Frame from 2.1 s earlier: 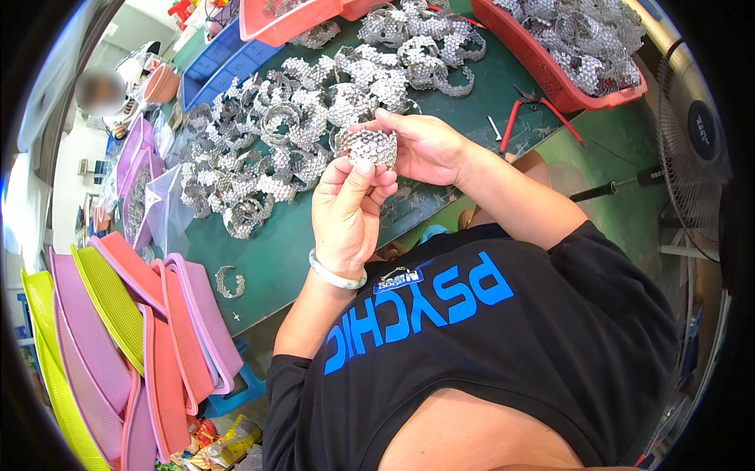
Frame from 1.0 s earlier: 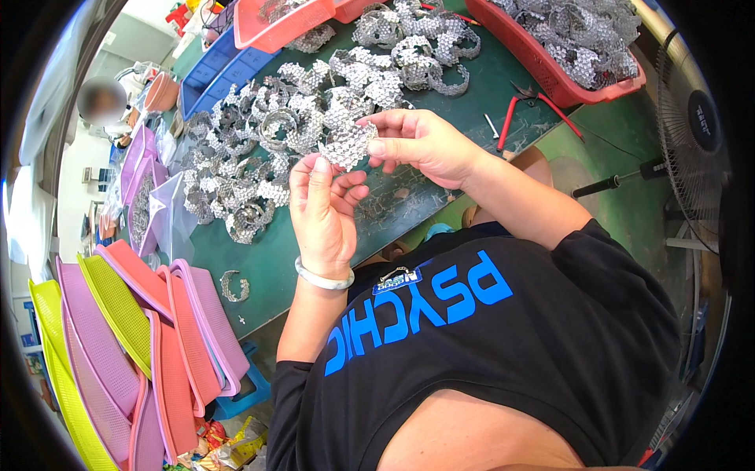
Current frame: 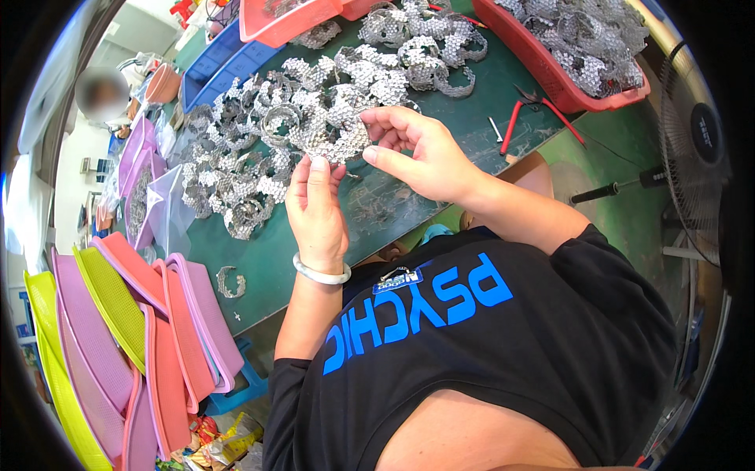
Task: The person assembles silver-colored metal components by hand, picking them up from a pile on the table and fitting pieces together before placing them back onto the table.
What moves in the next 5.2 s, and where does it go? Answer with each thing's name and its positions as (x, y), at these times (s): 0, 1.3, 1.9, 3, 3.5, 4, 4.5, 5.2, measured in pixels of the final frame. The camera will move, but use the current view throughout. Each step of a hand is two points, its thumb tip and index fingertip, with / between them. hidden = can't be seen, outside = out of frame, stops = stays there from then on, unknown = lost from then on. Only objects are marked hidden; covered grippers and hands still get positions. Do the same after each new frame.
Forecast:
silver honeycomb cuff bracelet: (337, 141) (324, 152) (321, 158) (345, 142) (342, 145) (342, 143) (344, 137) (347, 122)
left hand: (316, 161)/(322, 154) (309, 167)/(342, 154) (288, 179)/(330, 149) (363, 168)/(327, 137) (353, 166)/(318, 142) (347, 169)/(310, 141) (340, 168)/(302, 145) (344, 177)/(324, 149)
right hand: (370, 156)/(362, 122) (362, 200)/(334, 171) (367, 196)/(347, 183) (353, 134)/(349, 114) (360, 143)/(354, 122) (359, 153)/(358, 120) (367, 140)/(363, 114) (363, 154)/(376, 87)

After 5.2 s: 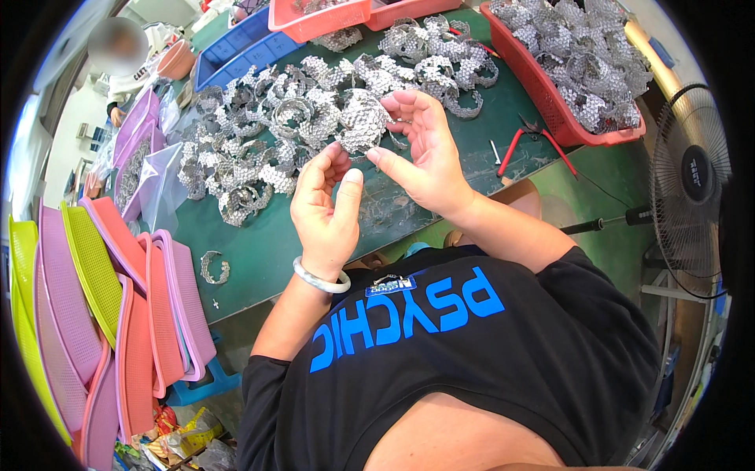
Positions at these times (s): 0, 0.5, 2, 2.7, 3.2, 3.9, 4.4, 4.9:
silver honeycomb cuff bracelet: (363, 122) (360, 127) (337, 146) (335, 150) (335, 155) (334, 162) (338, 159) (328, 144)
left hand: (351, 174)/(336, 145) (348, 173)/(332, 146) (333, 161)/(337, 150) (324, 168)/(330, 144) (308, 172)/(348, 142) (301, 176)/(360, 149) (302, 170)/(359, 155) (295, 152)/(342, 143)
right hand: (373, 154)/(396, 94) (376, 163)/(394, 99) (373, 203)/(360, 175) (368, 221)/(352, 199) (362, 236)/(339, 219) (357, 246)/(337, 234) (364, 238)/(342, 226) (397, 209)/(386, 197)

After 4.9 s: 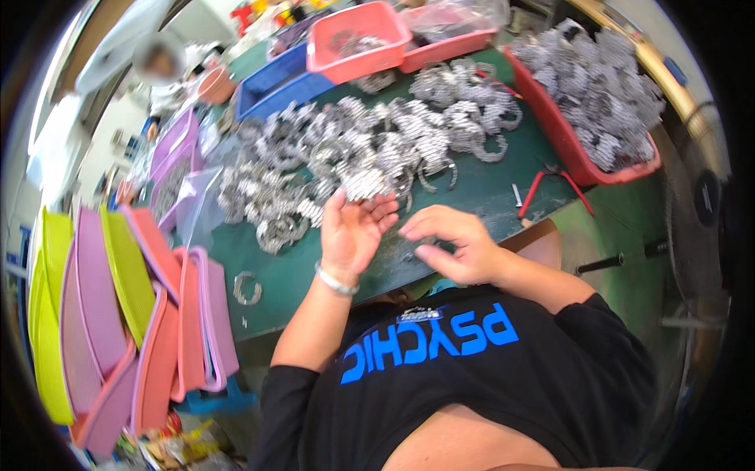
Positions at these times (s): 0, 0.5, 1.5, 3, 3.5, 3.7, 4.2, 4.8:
silver honeycomb cuff bracelet: (366, 185) (309, 324) hidden hidden hidden hidden hidden hidden
silver honeycomb cuff bracelet: (398, 157) (398, 157) (393, 170) (391, 197) (385, 197) stops
left hand: (335, 190)/(378, 184) (292, 326)/(316, 299) (332, 334)/(324, 332) (393, 208)/(399, 199) (384, 206)/(391, 196) (380, 205)/(387, 196) (373, 208)/(380, 196) (369, 205)/(377, 198)
right hand: (425, 249)/(416, 238) (479, 225)/(469, 219) (382, 184)/(366, 167) (409, 209)/(387, 164) (403, 204)/(386, 168) (401, 205)/(384, 171) stops

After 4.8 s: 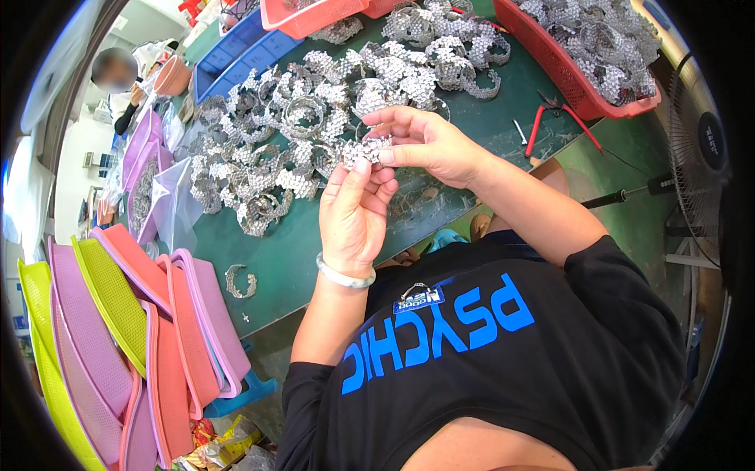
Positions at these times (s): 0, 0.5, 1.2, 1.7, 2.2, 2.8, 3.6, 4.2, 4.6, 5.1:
silver honeycomb cuff bracelet: (367, 151) (370, 136) (373, 137) (373, 137) (377, 145) (379, 147) (379, 146) stops
left hand: (355, 163)/(363, 153) (357, 163)/(366, 150) (354, 165)/(363, 150) (360, 168)/(366, 161) (356, 169)/(364, 163) (361, 170)/(370, 168) (360, 171)/(368, 170) (361, 171)/(361, 177) (356, 172)/(348, 165) (355, 173)/(349, 158)
right hand: (385, 156)/(364, 122) (389, 160)/(375, 103) unknown

